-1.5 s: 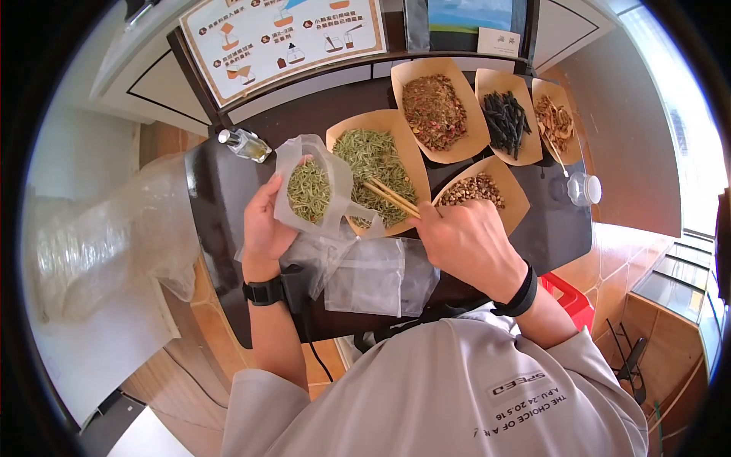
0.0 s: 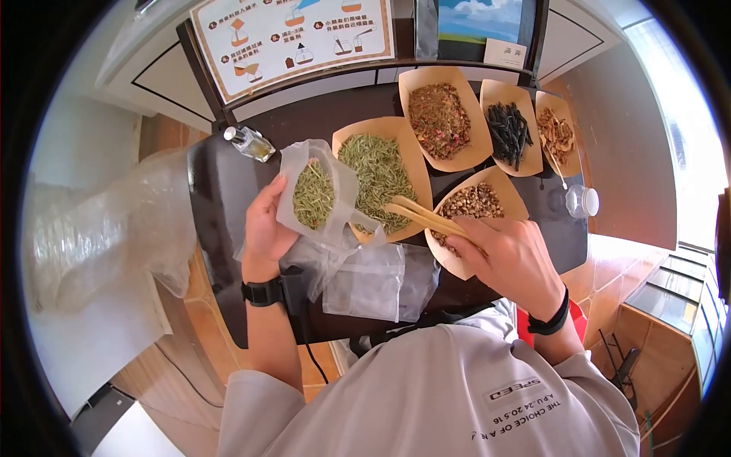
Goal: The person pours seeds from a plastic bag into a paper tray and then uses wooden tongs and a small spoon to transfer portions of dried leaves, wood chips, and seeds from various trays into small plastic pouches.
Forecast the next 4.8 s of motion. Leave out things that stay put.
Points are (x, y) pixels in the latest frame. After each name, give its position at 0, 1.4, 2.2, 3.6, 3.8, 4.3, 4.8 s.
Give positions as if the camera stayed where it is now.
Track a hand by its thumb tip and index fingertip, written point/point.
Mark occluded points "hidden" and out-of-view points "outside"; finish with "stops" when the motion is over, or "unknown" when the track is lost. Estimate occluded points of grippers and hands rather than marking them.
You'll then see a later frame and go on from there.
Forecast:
wooden tongs: (432, 221) (450, 189) (418, 202) (410, 214) (426, 201) (425, 185) (413, 196)
right hand: (453, 240)/(470, 237) (470, 212)/(485, 219) (437, 222)/(450, 226) (427, 239)/(445, 236) (448, 226)/(456, 225) (442, 217)/(456, 214) (433, 207)/(453, 212)

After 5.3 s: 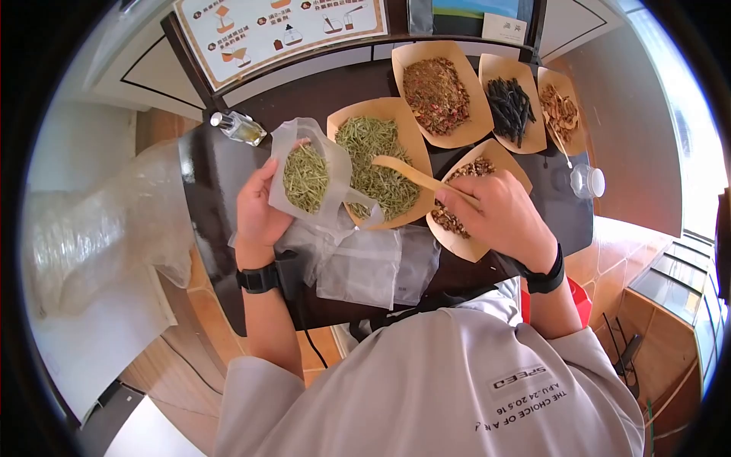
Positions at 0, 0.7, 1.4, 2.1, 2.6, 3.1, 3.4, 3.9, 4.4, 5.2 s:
wooden tongs: (423, 179) (426, 168) (421, 190) (428, 175) (448, 172) (409, 202) (411, 195) (379, 200) (429, 172) (444, 181)
right hand: (447, 197)/(456, 202) (460, 195)/(474, 199) (446, 208)/(460, 223) (452, 201)/(467, 205) (476, 197)/(481, 195) (428, 217)/(446, 227) (429, 218)/(449, 220) (416, 229)/(421, 217) (445, 191)/(464, 196) (462, 204)/(478, 208)

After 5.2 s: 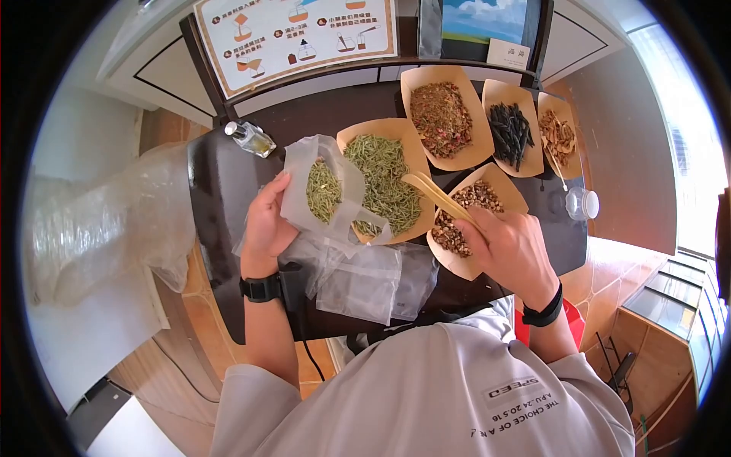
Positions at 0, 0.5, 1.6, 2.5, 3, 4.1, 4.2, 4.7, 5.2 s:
wooden tongs: (445, 202) (416, 215) (433, 162) (403, 215) (431, 200) (404, 224) (404, 225) (437, 192) (449, 196)
right hand: (462, 224)/(477, 229) (436, 233)/(450, 238) (449, 187)/(469, 191) (417, 233)/(439, 240) (449, 223)/(465, 226) (420, 243)/(436, 249) (419, 247)/(438, 249) (463, 222)/(471, 219) (467, 221)/(481, 230)

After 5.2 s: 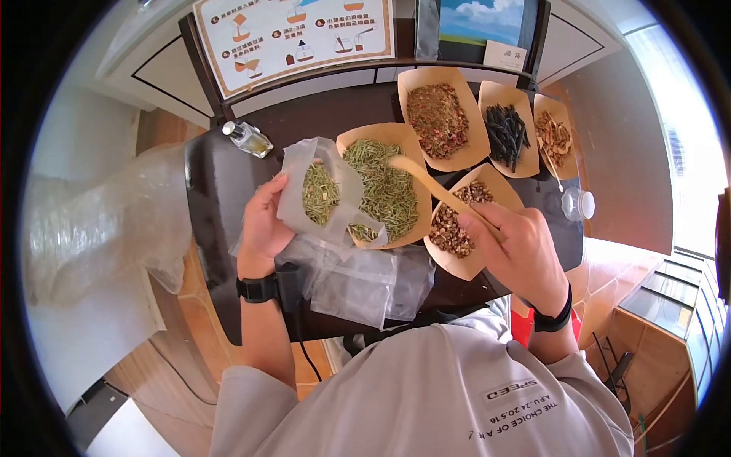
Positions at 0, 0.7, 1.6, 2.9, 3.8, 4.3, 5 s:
wooden tongs: (445, 197) (407, 230) (389, 219) (398, 223) (451, 196) (406, 232) (443, 203)
right hand: (464, 221)/(478, 230) (429, 254)/(443, 250) (423, 243)/(440, 241) (416, 246)/(435, 246) (471, 219)/(482, 225) (426, 252)/(445, 257) (464, 227)/(476, 228)

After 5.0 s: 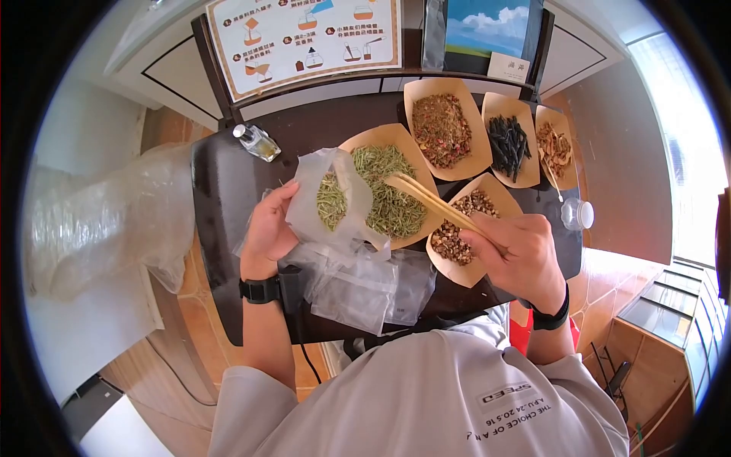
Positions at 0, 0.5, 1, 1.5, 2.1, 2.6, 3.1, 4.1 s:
wooden tongs: (445, 210) (460, 232) (413, 239) (443, 203) (450, 196) (418, 218) (437, 205) (413, 223)
translucent pouch of dried green leaves: (330, 200) (330, 205) (331, 216) (330, 202) stops
right hand: (466, 234)/(477, 235) (477, 248)/(488, 254) (429, 258)/(443, 258) (462, 228)/(472, 229) (467, 215)/(478, 224) (432, 234)/(450, 240) (455, 233)/(463, 233) (426, 243)/(449, 251)

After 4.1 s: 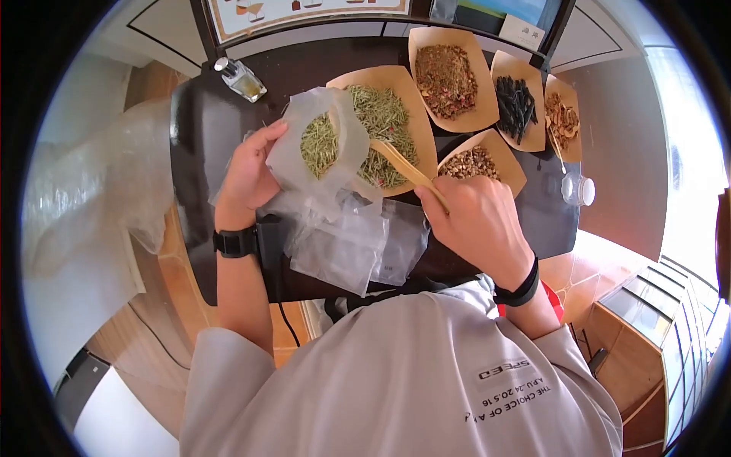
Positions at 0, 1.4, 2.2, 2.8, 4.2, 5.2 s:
wooden tongs: (410, 171) (422, 166) (445, 155) (433, 134) (460, 175) (403, 161)
translucent pouch of dried green leaves: (319, 145) (317, 148) (319, 141) (308, 140) (312, 192) (321, 204)
left hand: (279, 128)/(308, 124) (276, 125)/(307, 114) (275, 125)/(306, 115) (269, 124)/(307, 115) (256, 193)/(278, 158) (269, 211)/(288, 181)
right hand: (424, 194)/(449, 206) (441, 186)/(451, 194) (464, 188)/(480, 189) (449, 154)/(468, 172) (480, 215)/(489, 213) (419, 189)/(440, 195)

